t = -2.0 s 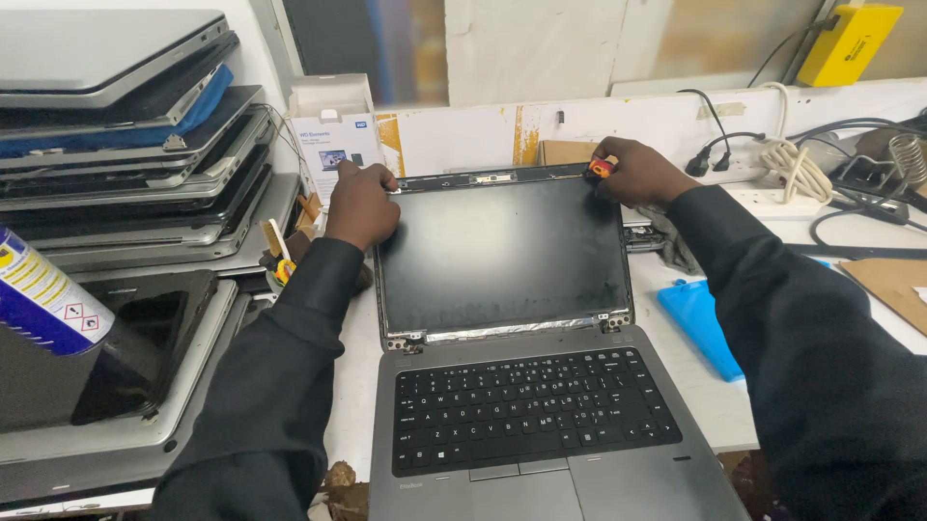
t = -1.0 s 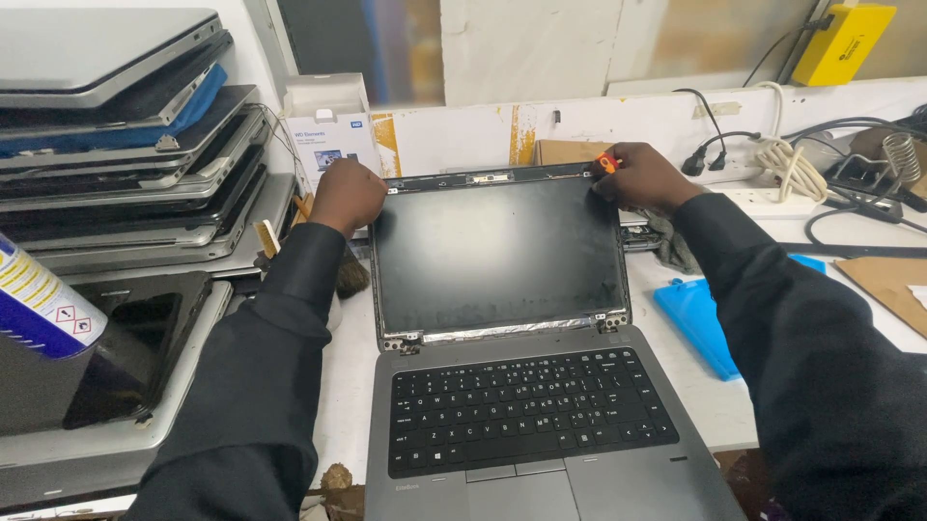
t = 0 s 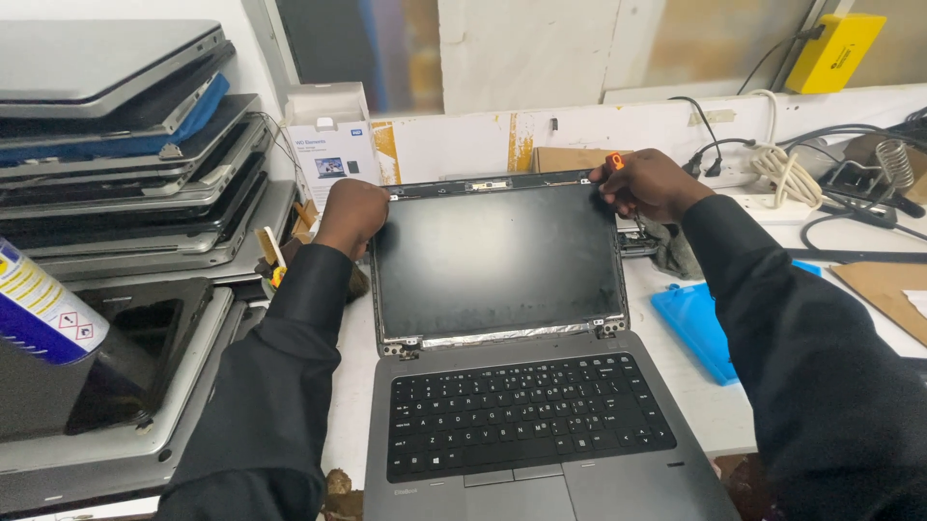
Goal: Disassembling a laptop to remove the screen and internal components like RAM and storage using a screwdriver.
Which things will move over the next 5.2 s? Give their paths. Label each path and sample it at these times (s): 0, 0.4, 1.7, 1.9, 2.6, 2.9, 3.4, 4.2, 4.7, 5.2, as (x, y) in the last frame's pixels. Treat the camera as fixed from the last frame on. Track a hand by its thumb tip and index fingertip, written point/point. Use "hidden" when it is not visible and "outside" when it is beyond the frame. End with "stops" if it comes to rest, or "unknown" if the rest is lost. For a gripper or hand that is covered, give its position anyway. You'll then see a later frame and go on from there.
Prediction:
laptop screen panel: (497, 263) (499, 265) (497, 257) (497, 257) (519, 330) (529, 415) (527, 443) (535, 454) stops
red and yellow screwdriver: (616, 162) (617, 161) (620, 163) (625, 163) (734, 296) (739, 474) (730, 513) (499, 356) (494, 351) (491, 339)
left hand: (374, 208)/(376, 214) (375, 205)/(389, 198) (387, 211)/(388, 199) (376, 209)/(377, 191) (347, 336)/(361, 323) (356, 500)/(374, 483) outside (452, 375)/(462, 361) (456, 358)/(465, 356) (455, 344)/(458, 348)
right hand: (606, 188)/(594, 182) (608, 188)/(594, 183) (606, 196)/(599, 175) (611, 196)/(608, 167) (684, 319)/(691, 300) (721, 468)/(707, 465) (716, 513)/(691, 508) (505, 368)/(485, 353) (493, 364)/(481, 351) (490, 359)/(481, 341)

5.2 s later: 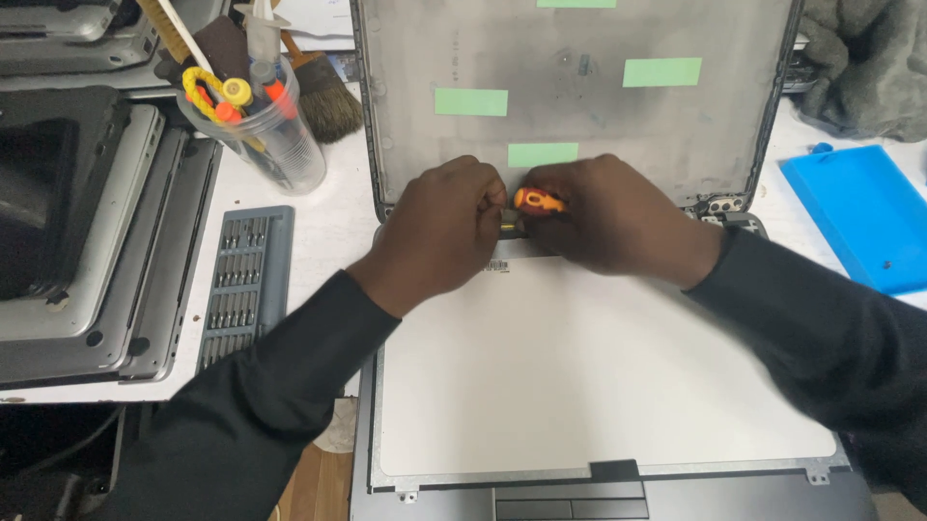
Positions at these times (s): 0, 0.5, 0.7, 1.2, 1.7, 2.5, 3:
laptop screen panel: (587, 362) (587, 362) (587, 362) (587, 362) (587, 362) (587, 395) (561, 361)
red and yellow screwdriver: (542, 201) (537, 190) (535, 187) (535, 183) (701, 285) (851, 488) outside
left hand: (489, 206)/(493, 212) (486, 215)/(507, 218) (485, 210)/(508, 211) (481, 203)/(501, 201) (447, 423)/(419, 334) outside/(437, 456) (310, 330)/(352, 349)
right hand: (538, 231)/(525, 204) (530, 221)/(522, 213) (528, 222)/(520, 214) (533, 213)/(527, 205) (673, 300)/(676, 288) (811, 498)/(772, 424) outside

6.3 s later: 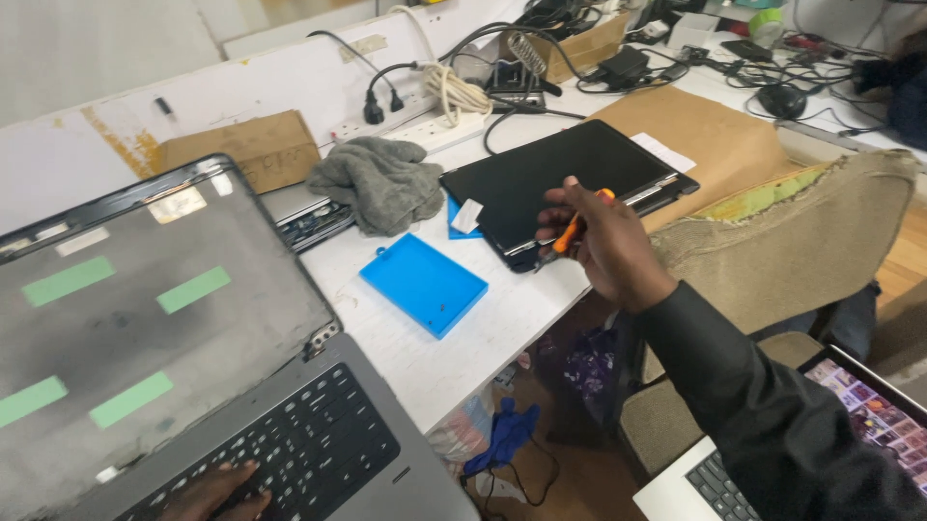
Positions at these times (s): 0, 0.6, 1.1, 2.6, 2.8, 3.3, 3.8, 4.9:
gray laptop with black underside: (188, 398) (188, 398) (188, 398) (188, 398) (188, 398) (188, 398) (197, 466) (309, 494)
red and yellow screwdriver: (571, 232) (334, 426) (315, 518) (372, 481) (371, 481) (364, 491) (423, 441) (610, 317)
left hand: (260, 519)/(262, 475) outside outside outside outside outside outside outside
right hand: (569, 183)/(546, 201) (300, 453)/(296, 438) outside/(268, 519) outside/(332, 466) outside/(336, 467) outside/(322, 479) (417, 484)/(398, 459) (587, 381)/(564, 363)

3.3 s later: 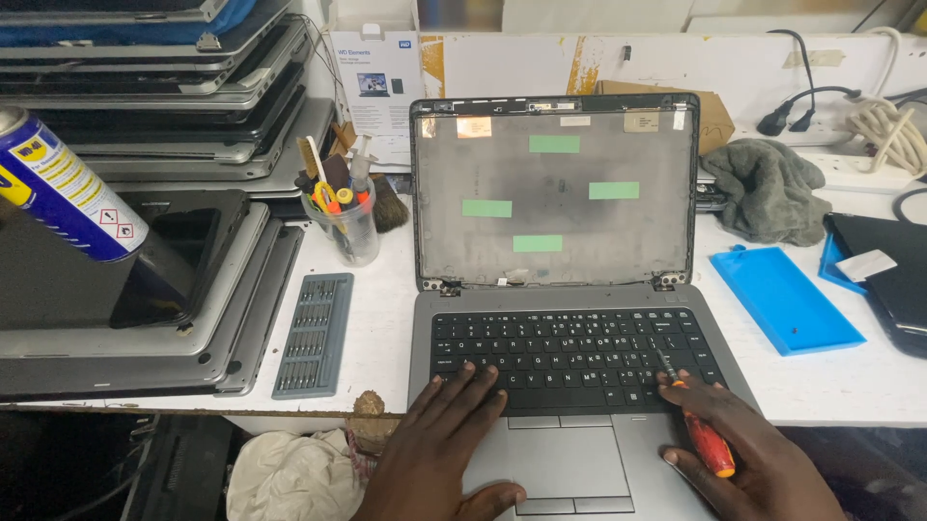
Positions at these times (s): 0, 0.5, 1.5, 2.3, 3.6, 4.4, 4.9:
gray laptop with black underside: (559, 313) (563, 316) (561, 396) (587, 288) (557, 315) (544, 357) (552, 369)
red and yellow screwdriver: (697, 423) (792, 424) outside (876, 201) (651, 245) (724, 348) (742, 464)
left hand: (524, 493)/(504, 395) (416, 456)/(457, 437) outside/(422, 509) (415, 242)/(365, 165) (510, 374)/(474, 311) (422, 361)/(430, 318) (484, 335)/(475, 292)
right hand: (668, 457)/(664, 388) (761, 452)/(746, 421) (859, 515)/(832, 477) (785, 218)/(846, 171) (626, 267)/(636, 228) (679, 384)/(696, 325) (674, 493)/(700, 434)

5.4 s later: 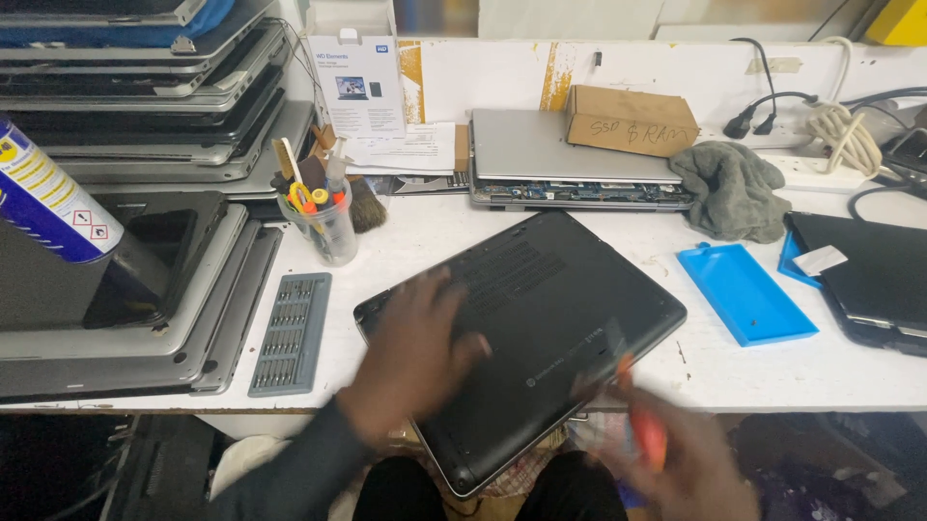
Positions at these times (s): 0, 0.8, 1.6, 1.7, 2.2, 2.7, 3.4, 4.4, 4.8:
gray laptop with black underside: (519, 336) (535, 325) (553, 322) (552, 321) (552, 321) (552, 321) (552, 321) (541, 326) (538, 320)
red and yellow screwdriver: (640, 412) (666, 385) (540, 361) (540, 360) (540, 361) (539, 364) (538, 363) (585, 281) (562, 240)
left hand: (483, 349)/(467, 288) (443, 405)/(476, 332) (528, 257)/(538, 244) (528, 258)/(536, 244) (527, 248)/(534, 242) (542, 244)/(511, 245) (535, 246)/(521, 235) (516, 245)/(515, 233) (466, 295)/(436, 255)
right hand: (597, 452)/(613, 385) (621, 429)/(644, 354) (511, 413)/(521, 337) (509, 413)/(522, 332) (513, 410)/(519, 335) (510, 417)/(520, 338) (511, 418)/(521, 334) (558, 320)/(556, 274) (546, 262)/(541, 233)

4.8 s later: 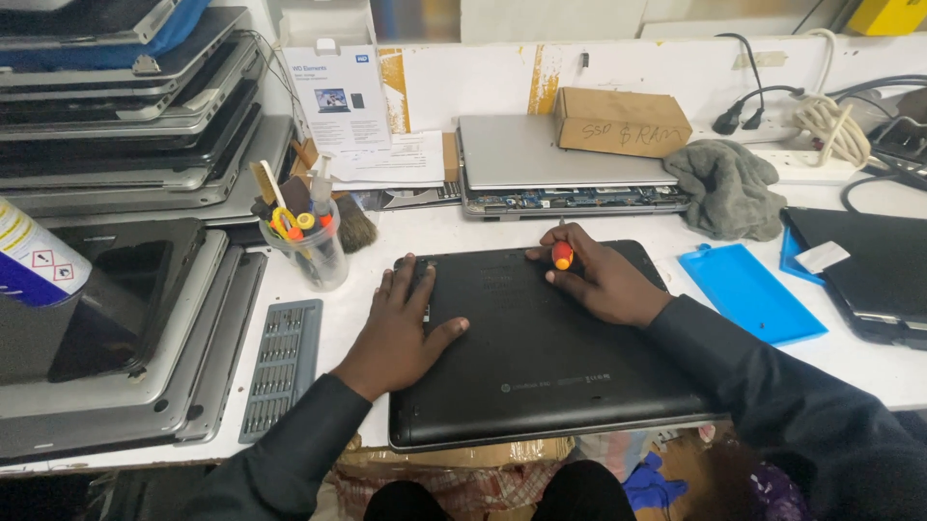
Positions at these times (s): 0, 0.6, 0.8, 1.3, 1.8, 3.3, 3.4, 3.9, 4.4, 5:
red and yellow screwdriver: (562, 252) (562, 232) (554, 224) (538, 221) (545, 225) (552, 389) stops
left hand: (465, 317)/(430, 274) (481, 307)/(433, 257) (482, 304)/(439, 256) (485, 305)/(442, 254) (488, 304)/(445, 258) (529, 245)/(514, 250) (524, 251)/(510, 242) (536, 255)/(520, 249) (545, 249)/(524, 253) (539, 247)/(521, 249)
right hand: (547, 275)/(539, 245) (548, 258)/(539, 228) (538, 252)/(523, 228) (526, 257)/(514, 232) (530, 254)/(521, 227) (530, 445)/(530, 370) (532, 446)/(530, 374) (529, 447)/(528, 375) (531, 447)/(529, 368) (530, 449)/(529, 363)

